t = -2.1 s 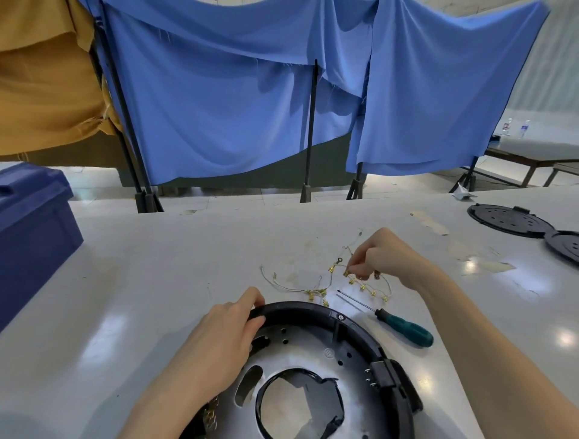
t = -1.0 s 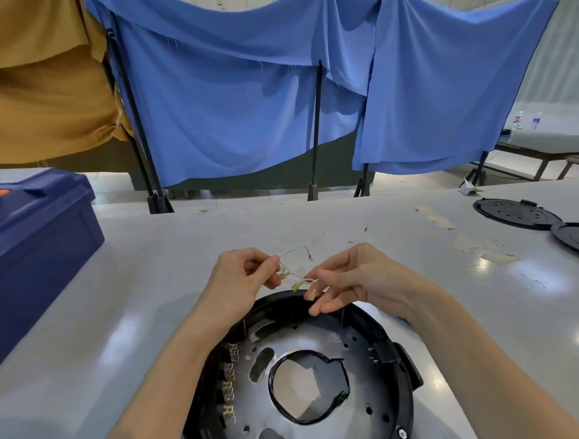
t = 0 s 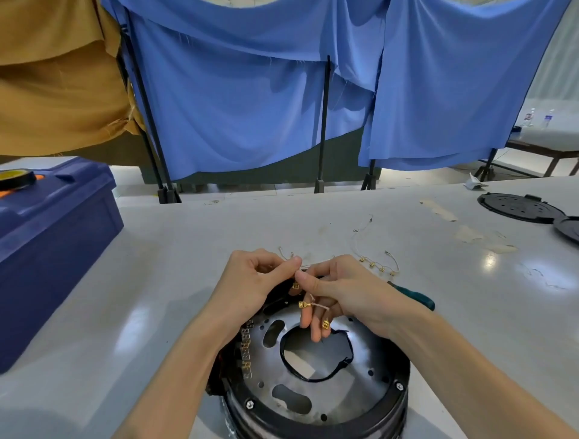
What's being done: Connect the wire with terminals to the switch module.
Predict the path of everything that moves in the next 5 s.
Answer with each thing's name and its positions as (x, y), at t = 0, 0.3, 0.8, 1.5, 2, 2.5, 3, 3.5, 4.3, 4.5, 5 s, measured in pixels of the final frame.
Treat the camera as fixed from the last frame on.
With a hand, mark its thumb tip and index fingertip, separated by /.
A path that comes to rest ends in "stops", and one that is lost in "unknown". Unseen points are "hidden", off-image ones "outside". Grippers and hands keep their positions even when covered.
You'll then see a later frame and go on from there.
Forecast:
round black appliance housing with switch module: (312, 360) (312, 360) (317, 364) (318, 363) (321, 367) (327, 366) stops
short white wire with brass terminals: (303, 291) (303, 301) (284, 311) (293, 313) (290, 321) (283, 331) (280, 337) (281, 336) (272, 327) (273, 328) (270, 320)
left hand: (301, 256)/(301, 274) (269, 260)/(274, 269) (262, 284)/(267, 277) (280, 291)/(277, 303) (265, 308)/(269, 278) (264, 310)/(272, 271) (271, 298)/(271, 274) (271, 298)/(271, 278) (270, 297)/(272, 279) (269, 294)/(273, 276) (240, 310)/(258, 296)
right hand: (291, 274)/(293, 294) (295, 289)/(297, 300) (282, 304)/(281, 322) (274, 290)/(278, 300) (276, 313)/(279, 314) (275, 323)/(276, 327) (274, 328)/(276, 321) (277, 325)/(276, 321) (268, 337)/(263, 332) (269, 341)/(264, 334) (266, 332)/(264, 332)

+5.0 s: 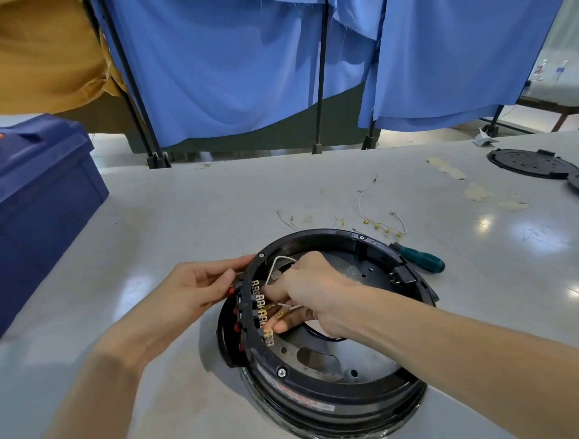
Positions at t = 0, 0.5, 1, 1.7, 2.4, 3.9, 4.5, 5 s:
round black appliance housing with switch module: (331, 330) (337, 329) (349, 329) (349, 329) (353, 326) (354, 326) (358, 329) (359, 328)
short white wire with brass terminals: (271, 285) (280, 285) (292, 293) (292, 293) (297, 287) (300, 288) stops
left hand: (238, 276)/(258, 260) (250, 286)/(261, 259) (256, 294)/(265, 259) (263, 293)/(272, 255) (268, 291)/(279, 255) (274, 315)/(282, 261) stops
right hand: (267, 297)/(265, 297) (277, 272)/(292, 288) (287, 245)/(288, 251) (288, 244)/(284, 245) (289, 289)/(305, 301) (303, 308)/(307, 312) (308, 299)/(311, 304) (309, 298)/(312, 300)

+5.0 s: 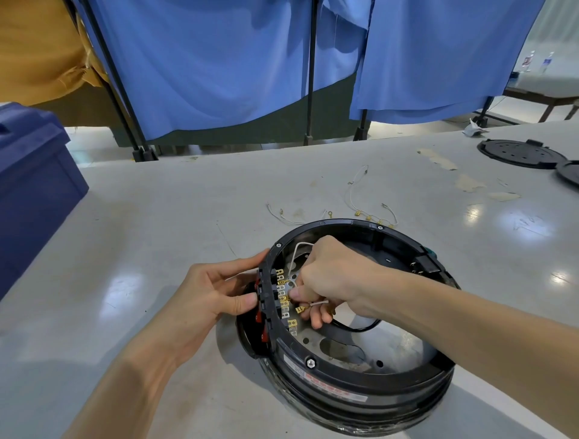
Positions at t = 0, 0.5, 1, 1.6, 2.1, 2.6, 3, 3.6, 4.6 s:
round black appliance housing with switch module: (350, 324) (352, 324) (351, 322) (351, 323) (352, 323) (357, 324) (357, 324) (360, 326) (362, 323)
short white wire with brass terminals: (292, 282) (290, 279) (294, 280) (295, 287) (294, 288) (296, 287) (298, 289) (302, 297) (303, 300)
left hand: (259, 310)/(271, 258) (257, 309)/(273, 259) (261, 317)/(275, 258) (261, 331)/(276, 259) (266, 335)/(275, 262) (263, 328)/(277, 261) (268, 325)/(279, 259) (268, 341)/(285, 261) (270, 343)/(283, 264)
right hand: (298, 294)/(302, 296) (301, 291)/(295, 296) (294, 303)/(304, 314) (297, 316)/(304, 323) (298, 319)/(303, 321) (309, 313)/(299, 310) (297, 311)/(306, 327) (318, 336)/(332, 341) (312, 338)/(331, 339)

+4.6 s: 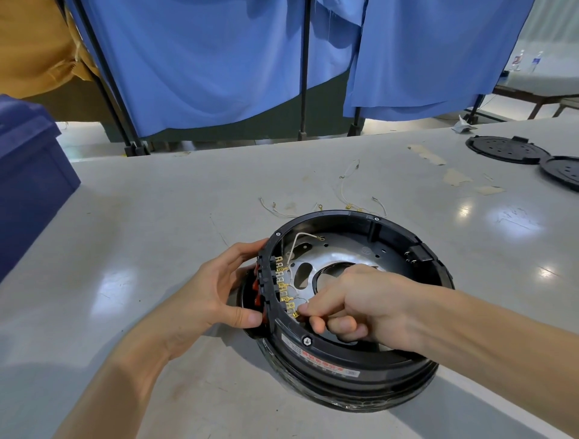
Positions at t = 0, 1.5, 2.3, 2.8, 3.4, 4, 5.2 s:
round black appliance housing with switch module: (349, 308) (348, 312) (349, 313) (350, 301) (329, 296) (328, 295) (333, 319)
short white wire with brass terminals: (290, 281) (291, 277) (292, 277) (273, 295) stops
long white wire with brass terminals: (358, 206) (358, 206) (358, 206) (358, 206) (358, 206) (364, 203) (322, 241)
left hand: (262, 328)/(274, 253) (266, 329)/(279, 252) (270, 330)/(281, 250) (296, 227)/(299, 211) (301, 227)/(311, 227) (301, 226)/(308, 228) (264, 215)/(278, 227)
right hand: (301, 321)/(319, 320) (300, 321)/(313, 327) (305, 318)/(310, 323) (346, 217)/(332, 209) (368, 190)/(358, 192) (359, 203)/(361, 212) (299, 218)/(298, 223)

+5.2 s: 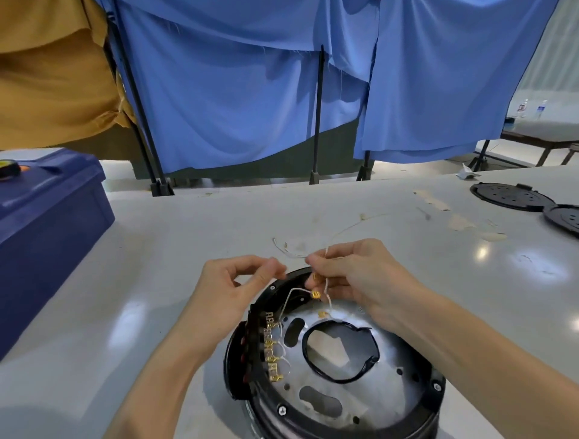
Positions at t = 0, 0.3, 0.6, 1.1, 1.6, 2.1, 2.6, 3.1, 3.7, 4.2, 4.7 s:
round black appliance housing with switch module: (337, 360) (338, 363) (339, 369) (339, 372) (338, 371) (338, 371) (338, 370) (340, 372) (342, 369) stops
long white wire with brass terminals: (325, 288) (306, 337) (300, 341) (280, 361) (281, 356) (286, 351) (285, 347) stops
left hand: (276, 261)/(288, 272) (266, 271)/(279, 268) (271, 292)/(278, 280) (270, 291)/(278, 280) (271, 290)/(279, 279) (271, 291)/(281, 280) (270, 290)/(281, 280) (271, 288)/(294, 290) (255, 275)/(285, 282) (257, 327)/(270, 293) (258, 320)/(269, 292)
right hand: (307, 264)/(306, 268) (295, 316)/(292, 330) (289, 319)/(288, 325) (278, 332)/(279, 330) (277, 328)/(280, 332) (282, 319)/(289, 325) (282, 323)/(285, 326) (286, 321)/(283, 317) (283, 329)/(284, 326) (284, 269)/(301, 298) (282, 271)/(290, 296)

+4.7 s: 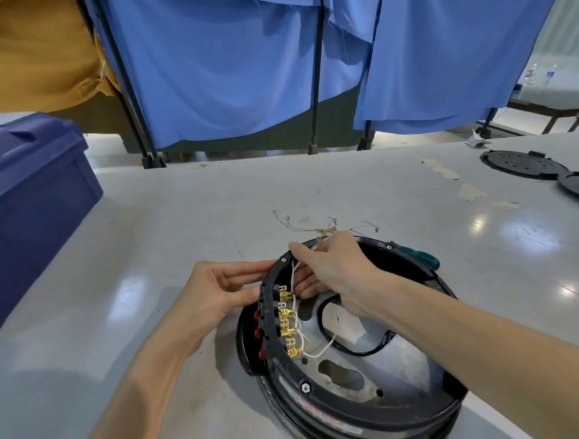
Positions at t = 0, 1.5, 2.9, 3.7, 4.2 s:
round black appliance housing with switch module: (355, 340) (362, 343) (367, 347) stops
long white wire with brass terminals: (298, 320) (306, 315) (308, 320) (313, 318) (313, 318)
left hand: (264, 296)/(274, 266) (268, 309)/(283, 270) (280, 312)/(288, 266) (289, 318)/(293, 269) (282, 314)/(292, 266)
right hand: (288, 243)/(296, 269) (301, 311)/(302, 314) (296, 314)/(295, 316) (308, 311)/(307, 315) (305, 313)/(304, 317)

